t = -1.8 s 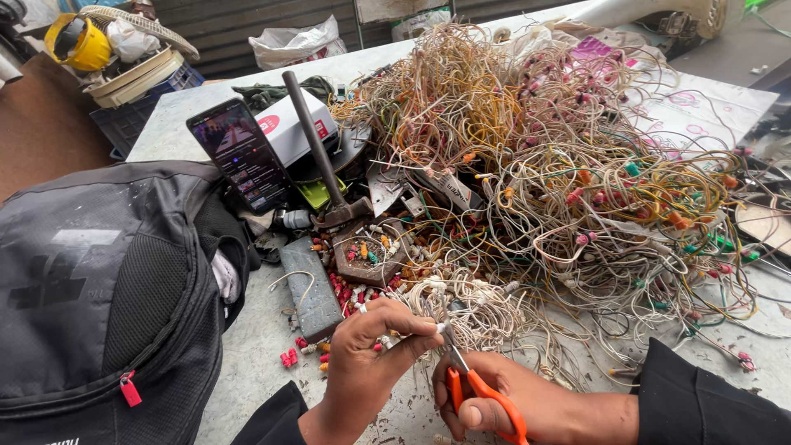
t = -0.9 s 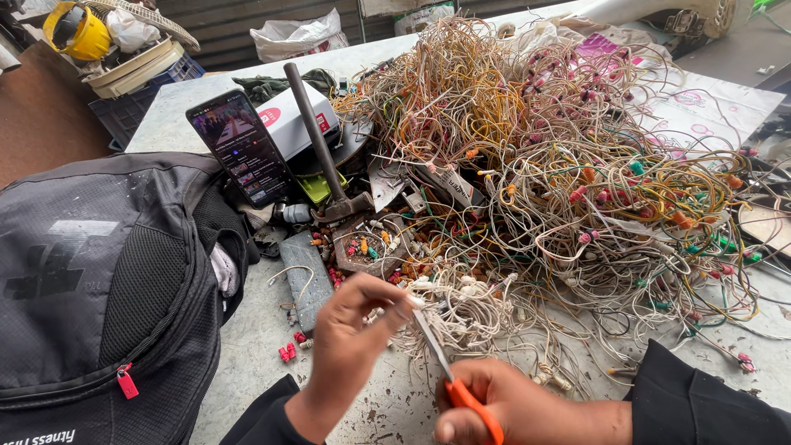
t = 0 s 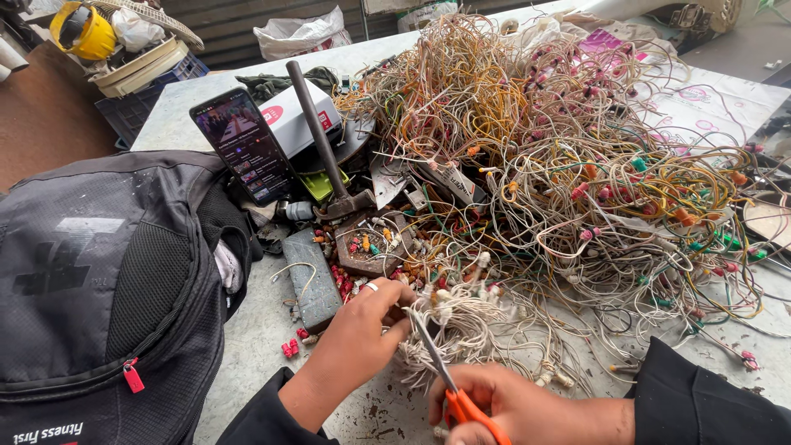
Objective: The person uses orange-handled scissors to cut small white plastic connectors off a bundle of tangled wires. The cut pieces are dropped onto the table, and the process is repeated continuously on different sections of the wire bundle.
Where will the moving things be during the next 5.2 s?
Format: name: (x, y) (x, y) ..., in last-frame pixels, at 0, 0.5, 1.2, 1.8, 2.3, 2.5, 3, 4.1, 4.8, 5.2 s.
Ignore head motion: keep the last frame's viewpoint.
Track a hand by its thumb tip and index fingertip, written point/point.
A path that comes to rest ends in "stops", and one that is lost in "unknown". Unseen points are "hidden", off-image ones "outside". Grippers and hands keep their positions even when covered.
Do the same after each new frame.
orange-handled scissors: (455, 394) (456, 382) (457, 366) (455, 373) (463, 387) (451, 400) (468, 360) (489, 340) (460, 373) (464, 369)
taped bundle of white wires: (457, 325) (484, 338) (456, 306) (454, 312) (458, 316) (472, 315) (478, 299) (510, 303) (488, 307) (484, 308)
left hand: (407, 324)/(406, 303) (443, 351)/(459, 347) (403, 299)/(407, 266) (402, 297)/(399, 285) (408, 303)/(411, 292) (416, 317)/(417, 310) (413, 303)/(409, 286) (442, 307)/(438, 297) (418, 292)/(417, 279) (415, 286)/(412, 275)
right hand: (452, 438)/(442, 422) outside/(451, 444) (436, 407)/(434, 311) (436, 423)/(427, 341) (452, 444)/(423, 357) (440, 444)/(419, 342) (437, 397)/(441, 301) (464, 365)/(463, 278) (452, 418)/(442, 392) (460, 397)/(450, 397)

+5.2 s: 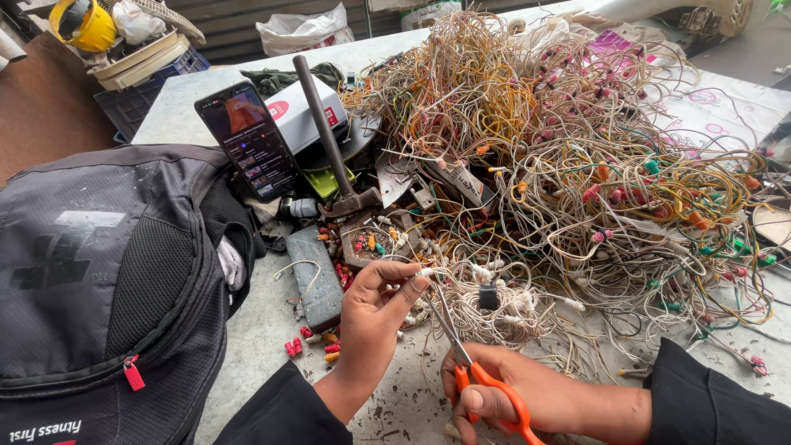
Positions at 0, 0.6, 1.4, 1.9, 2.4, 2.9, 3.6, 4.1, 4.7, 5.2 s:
orange-handled scissors: (471, 367) (472, 358) (475, 357) (475, 354) (475, 351) (462, 366) (468, 358) (474, 344) (469, 356) (471, 355)
left hand: (423, 284)/(419, 273) (432, 298)/(426, 287) (435, 310)/(435, 294) (443, 320)/(443, 302) (444, 316)/(443, 301) (402, 280)/(409, 270) (425, 277)/(427, 266) (436, 293)/(438, 277) (436, 302)/(436, 287) (451, 321)/(453, 303)
right hand: (469, 394)/(456, 395) (467, 379)/(454, 384) (472, 389)/(442, 374) (474, 377)/(442, 374) (464, 381)/(452, 377) (449, 407)/(456, 398) (462, 381)/(449, 392) (464, 356)/(444, 363) (461, 387)/(446, 383) (461, 385)/(455, 384)

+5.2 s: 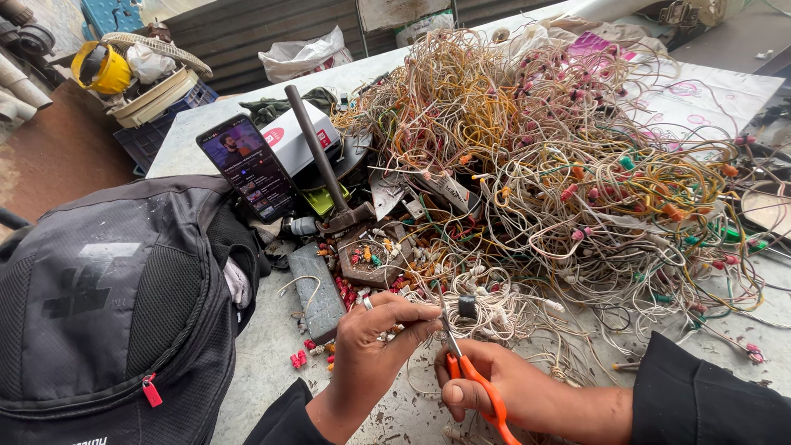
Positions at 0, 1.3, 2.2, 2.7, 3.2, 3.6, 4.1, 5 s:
orange-handled scissors: (461, 360) (421, 433) (456, 380) (464, 352) (463, 352) (469, 326) (457, 365) (465, 349)
left hand: (437, 327)/(437, 309) (465, 347)/(471, 305) (441, 314)/(440, 267) (435, 317)/(431, 301) (435, 322)/(440, 303) (419, 305)/(416, 290) (408, 291)/(406, 277) (439, 322)/(437, 304)
right hand: (449, 390)/(449, 390) outside/(474, 437) (447, 427)/(442, 416) (447, 374)/(428, 343) (443, 378)/(429, 320) (451, 341)/(452, 320) (450, 397)/(450, 402) (461, 348)/(452, 382)

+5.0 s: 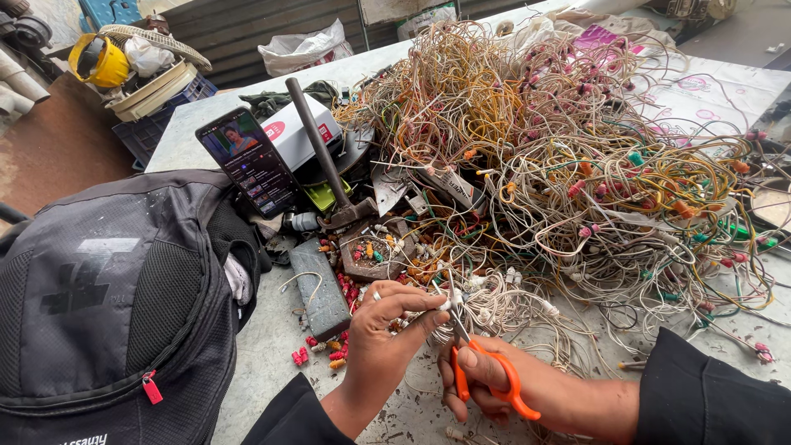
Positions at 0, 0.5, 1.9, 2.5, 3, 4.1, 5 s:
orange-handled scissors: (470, 347) (462, 370) (457, 394) (455, 383) (462, 374) (468, 361) (467, 365)
left hand: (444, 320)/(442, 302) (414, 290)/(411, 281) (447, 304)/(447, 257) (440, 309)/(438, 296) (422, 297)/(419, 284) (438, 323)/(433, 305) (428, 310)/(427, 298)
right hand: (466, 346)/(457, 380) (450, 414)/(461, 406) (455, 438)/(467, 428) (450, 422)/(457, 421) (453, 408)/(446, 405) (464, 397)/(448, 394) (451, 412)/(462, 398)

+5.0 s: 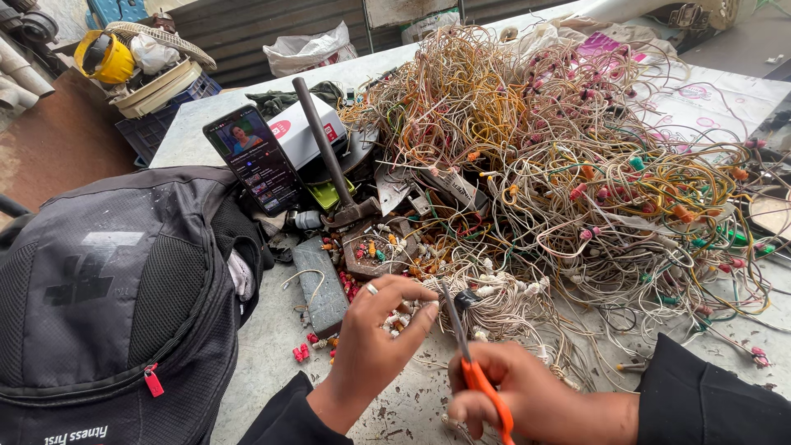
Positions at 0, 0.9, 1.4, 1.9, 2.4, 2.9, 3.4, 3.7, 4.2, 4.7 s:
orange-handled scissors: (470, 365) (468, 370) (462, 366) (461, 366) (470, 357) (469, 354) (429, 427) (457, 424) (461, 393) (464, 376)
taped bundle of white wires: (496, 309) (496, 304) (482, 303) (478, 302) (480, 302) (483, 305) (486, 305) (487, 309) (483, 307) (478, 308)
left hand: (432, 309)/(431, 296) (459, 330)/(463, 312) (430, 299)/(437, 279) (430, 308)/(428, 301) (441, 324)/(442, 314) (436, 319)/(437, 308) (453, 333)/(454, 317) (462, 339)/(459, 322) (442, 323)/(439, 296) (427, 306)/(425, 289)
right hand: (454, 411)/(464, 397) (459, 413)/(458, 401) (460, 390)/(451, 404) (462, 375)/(450, 408) (484, 357)/(445, 392) (455, 370)/(467, 392) outside/(485, 443) outside/(477, 442) (457, 437)/(461, 427) (452, 406)/(448, 408)

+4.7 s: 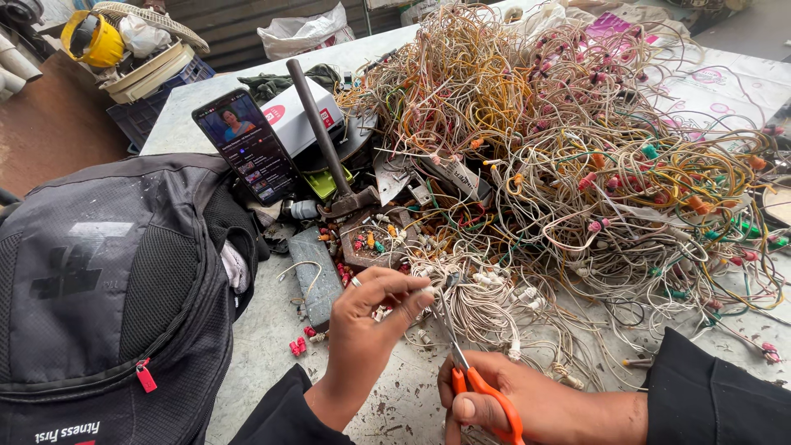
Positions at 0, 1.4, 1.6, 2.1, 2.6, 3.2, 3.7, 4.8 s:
orange-handled scissors: (467, 371) hidden (422, 430) (468, 387) (473, 365) (472, 362) (470, 393) (469, 420)
taped bundle of white wires: (482, 302) (486, 303) (484, 302) (478, 305) (478, 301) (477, 303) (474, 305) (507, 308)
left hand: (430, 299)/(427, 283) (481, 358)/(524, 345) (488, 362)/(514, 349) (426, 303)/(419, 288) (445, 326)/(438, 309) (442, 314)/(434, 309) (423, 301)/(422, 282) (457, 332)/(474, 323)
right hand: (456, 402)/(451, 403) outside outside (480, 423)/(462, 421) (471, 414)/(459, 391) (458, 392)/(477, 395) outside/(464, 414) outside/(450, 427)

